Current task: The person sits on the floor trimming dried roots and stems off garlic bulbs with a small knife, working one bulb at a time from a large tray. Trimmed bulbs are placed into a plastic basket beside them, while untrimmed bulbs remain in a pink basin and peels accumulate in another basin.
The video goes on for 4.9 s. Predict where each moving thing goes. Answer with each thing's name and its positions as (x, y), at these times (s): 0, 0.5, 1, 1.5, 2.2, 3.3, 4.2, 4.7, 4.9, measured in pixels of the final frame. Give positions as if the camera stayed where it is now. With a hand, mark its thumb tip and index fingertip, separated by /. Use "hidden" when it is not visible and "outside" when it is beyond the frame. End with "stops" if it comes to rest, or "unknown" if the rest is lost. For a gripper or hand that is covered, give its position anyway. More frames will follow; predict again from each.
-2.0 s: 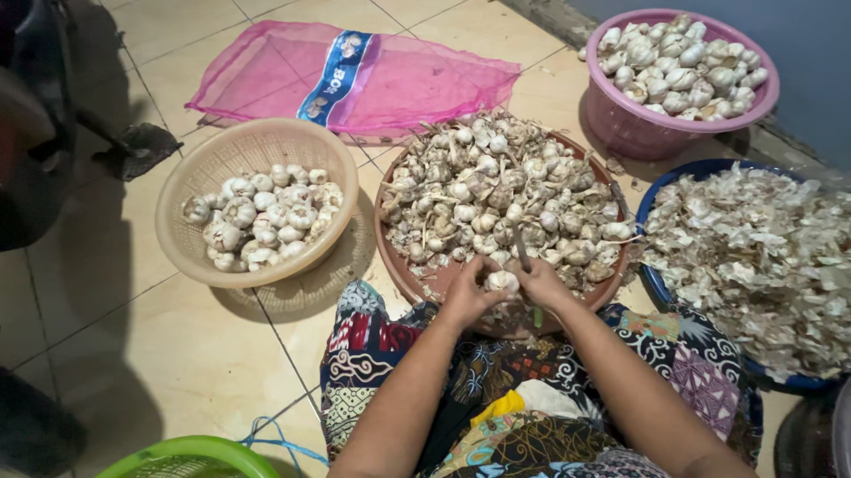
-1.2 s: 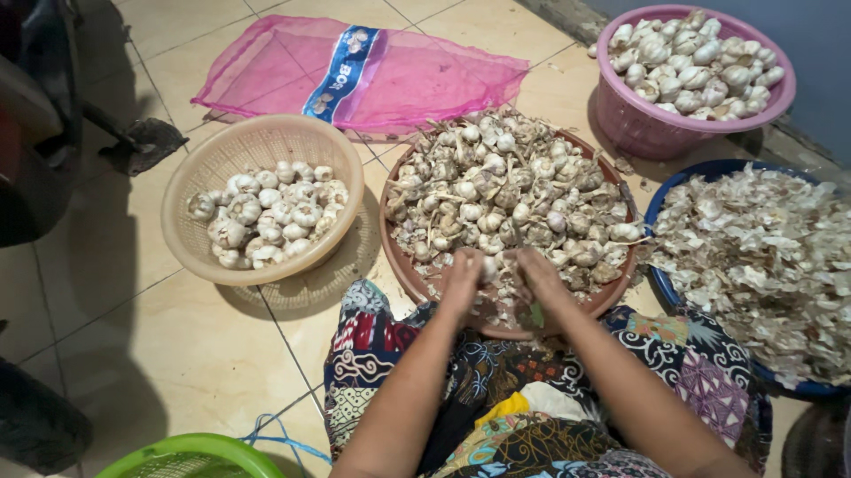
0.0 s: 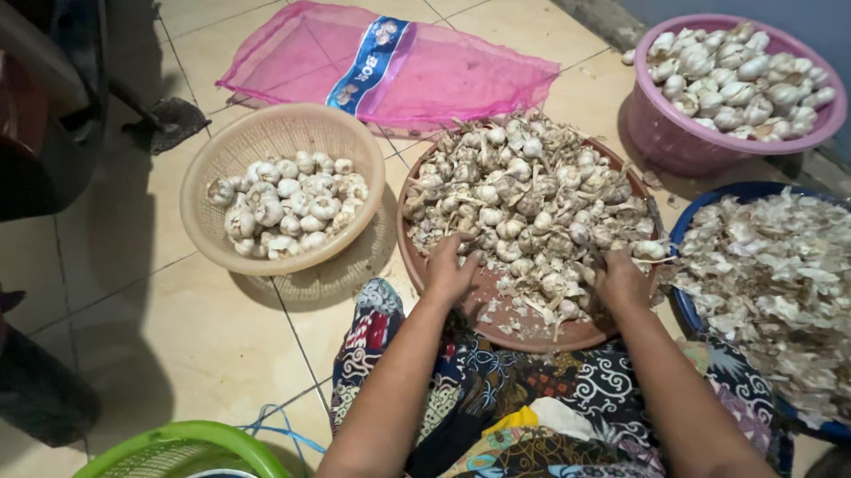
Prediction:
small knife with green handle: hidden (554, 252) (521, 268) (528, 259) (538, 259) (546, 264) (545, 265) (540, 263) (532, 272)
white garlic bulb: (465, 252) (506, 266) (508, 274) (523, 282) (508, 274) (514, 289) (522, 296) (518, 292) (472, 261)
left hand: (479, 254)/(471, 238) (509, 260)/(505, 252) (506, 264)/(502, 256) (531, 294)/(520, 273) (501, 260)/(500, 265) (506, 270)/(502, 265) (519, 285)/(516, 275) (517, 275)/(512, 269) (489, 258)/(471, 248)
right hand: (591, 261)/(598, 251) (535, 254)/(533, 251) (525, 278)/(520, 255) (533, 241)/(519, 249) (518, 266)/(521, 254) (524, 269)/(525, 273) (522, 265)/(515, 265) (519, 279)/(522, 277) (507, 282)/(510, 278)

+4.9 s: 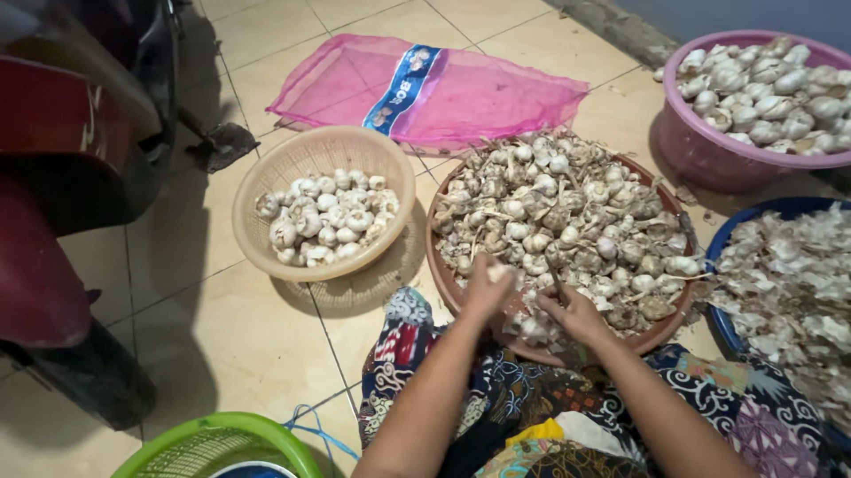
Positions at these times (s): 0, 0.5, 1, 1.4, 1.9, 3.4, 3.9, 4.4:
small knife with green handle: (557, 285) (588, 246) (574, 204) (574, 243) hidden (566, 275) (562, 276) (558, 277)
white garlic bulb: (497, 274) (300, 240) stops
pinkish-white garlic bulb: hidden hidden (503, 259) (522, 257) (533, 286) (548, 291) (531, 299) (534, 296)
left hand: (514, 271)/(497, 260) (509, 243)/(483, 223) (516, 261)/(507, 255) (531, 260)/(525, 254) (537, 282)/(528, 275) (539, 288)/(539, 290) (510, 273)/(520, 275) (505, 265)/(521, 271)
right hand: (532, 295)/(535, 291) (567, 242)/(578, 229) (550, 194)/(564, 191) (557, 239)/(558, 224) (553, 284)/(550, 274) (560, 293)/(556, 279) (528, 305)/(538, 283) (553, 281)/(548, 291)

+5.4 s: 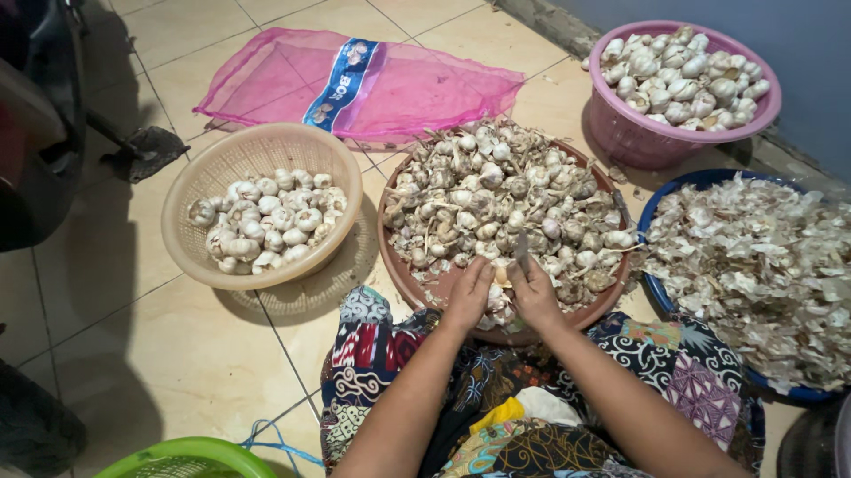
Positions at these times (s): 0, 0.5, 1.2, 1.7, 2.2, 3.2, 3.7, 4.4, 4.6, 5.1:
small knife with green handle: (524, 259) (521, 258) (527, 256) (531, 256) (541, 253) (530, 268) (549, 239) (495, 243) (519, 235) (521, 266)
pinkish-white garlic bulb: (500, 275) (499, 274) (495, 272) (498, 270) (476, 271) (491, 277) (469, 261) (475, 275) (488, 259) (496, 271)
left hand: (490, 268)/(490, 261) (493, 261)/(493, 266) (492, 267)/(487, 271) (491, 267)/(492, 268) (487, 266)/(482, 263) (477, 263)/(481, 259) (480, 258)/(472, 253) (454, 244)/(470, 244) (486, 262)/(487, 254) (495, 278)/(495, 264)
right hand: (507, 263)/(503, 263) (510, 265)/(507, 261) (504, 265)/(503, 263) (510, 262)/(507, 264) (513, 261)/(518, 265) (502, 286)/(506, 273) (530, 248)/(530, 256) (471, 257)/(478, 246) (490, 239)/(493, 243) (505, 268)/(506, 250)

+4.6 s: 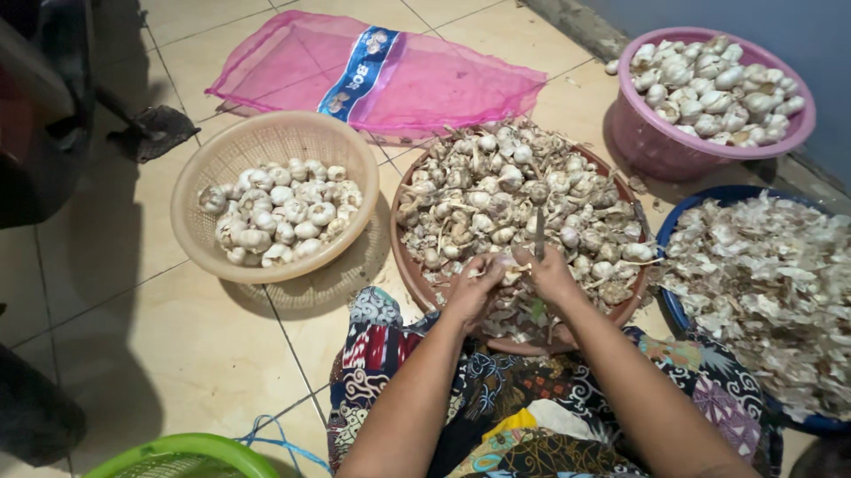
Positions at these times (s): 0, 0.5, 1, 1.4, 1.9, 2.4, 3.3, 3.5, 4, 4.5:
small knife with green handle: (540, 243) (540, 275) (540, 276) (542, 272) (546, 269) (551, 270) (520, 287) (517, 284) hidden hidden
pinkish-white garlic bulb: (505, 266) (512, 278) (511, 273) (506, 280) (509, 279) (506, 285) (501, 289) (501, 287) (495, 293) (500, 286)
left hand: (503, 268)/(504, 259) (511, 285)/(511, 271) (516, 283)/(504, 268) (512, 286)/(508, 271) (519, 289)/(509, 266) (492, 265)/(507, 264) (486, 268)/(501, 278) (487, 262)/(492, 262) (481, 259)/(501, 279) (480, 263)/(508, 275)
right hand: (510, 245)/(511, 248) (523, 276)/(525, 258) (521, 287)/(519, 267) (519, 274)/(517, 272) (521, 276)/(525, 268) (525, 269)/(520, 269) (508, 290)/(508, 284) (506, 286)/(515, 288) (512, 276)/(512, 276) (501, 300)/(508, 270)

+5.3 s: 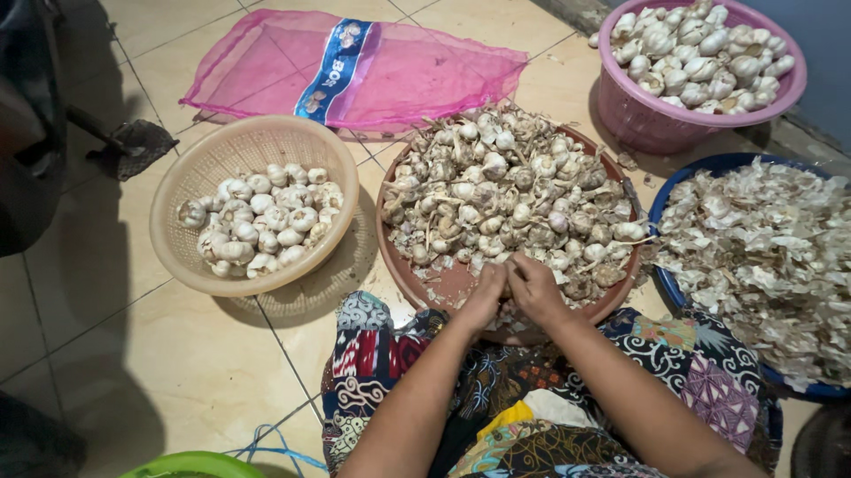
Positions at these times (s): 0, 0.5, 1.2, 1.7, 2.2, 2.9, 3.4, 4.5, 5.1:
small knife with green handle: hidden (530, 264) (528, 264) (527, 264) (534, 266) (434, 213) (443, 214) (476, 228) (476, 228)
pinkish-white garlic bulb: (505, 275) (498, 270) (494, 274) (500, 285) (450, 244) (259, 223) stops
left hand: (494, 263)/(507, 276) (482, 255)/(491, 256) (507, 275)/(499, 263) (516, 296)/(494, 272) (466, 247)/(437, 229) (443, 236)/(438, 235) (452, 239)/(447, 243) (474, 256)/(467, 249) (475, 253)/(466, 246)
right hand: (505, 269)/(507, 263) (509, 272)/(513, 264) (506, 265)/(504, 264) (498, 269)/(503, 272) (507, 275)/(512, 262) (494, 270)/(503, 251) (472, 301)/(470, 285) (545, 275)/(524, 265) (464, 376)/(446, 354)

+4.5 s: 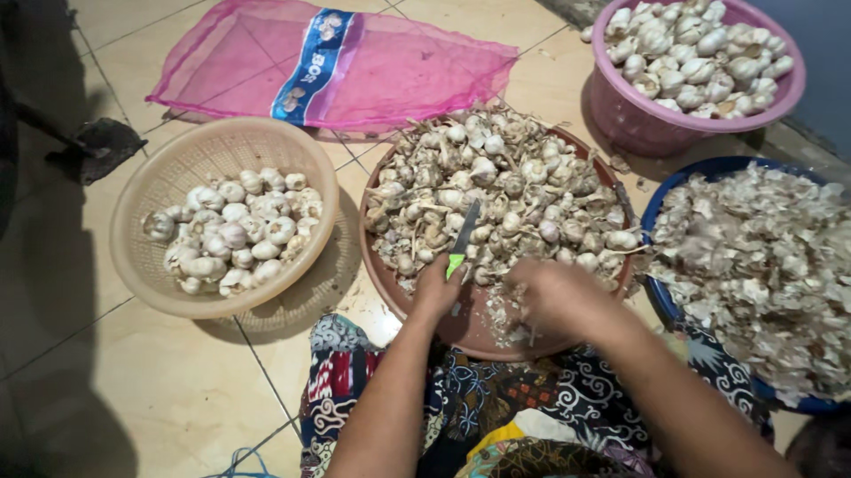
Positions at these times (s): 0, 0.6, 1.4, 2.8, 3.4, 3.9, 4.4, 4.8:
small knife with green handle: (464, 238) (464, 238) (452, 226) (480, 219) (497, 245) (480, 240) (505, 240) (497, 234)
white garlic bulb: hidden hidden hidden (451, 247) (447, 243) (473, 264) (466, 247) (467, 247)
left hand: (462, 267)/(454, 260) (463, 264)/(453, 255) (454, 247)/(447, 242) (436, 230)/(451, 228) (457, 239)/(451, 236) (466, 252)/(467, 250) (460, 243)/(461, 230) (460, 243)/(461, 246)
right hand: (535, 295)/(513, 283) (448, 419)/(429, 390) (455, 389)/(449, 364) (467, 250)/(468, 226) (497, 239)/(487, 233) (481, 248)/(475, 237) (496, 233)/(495, 227) (471, 252)/(477, 246)

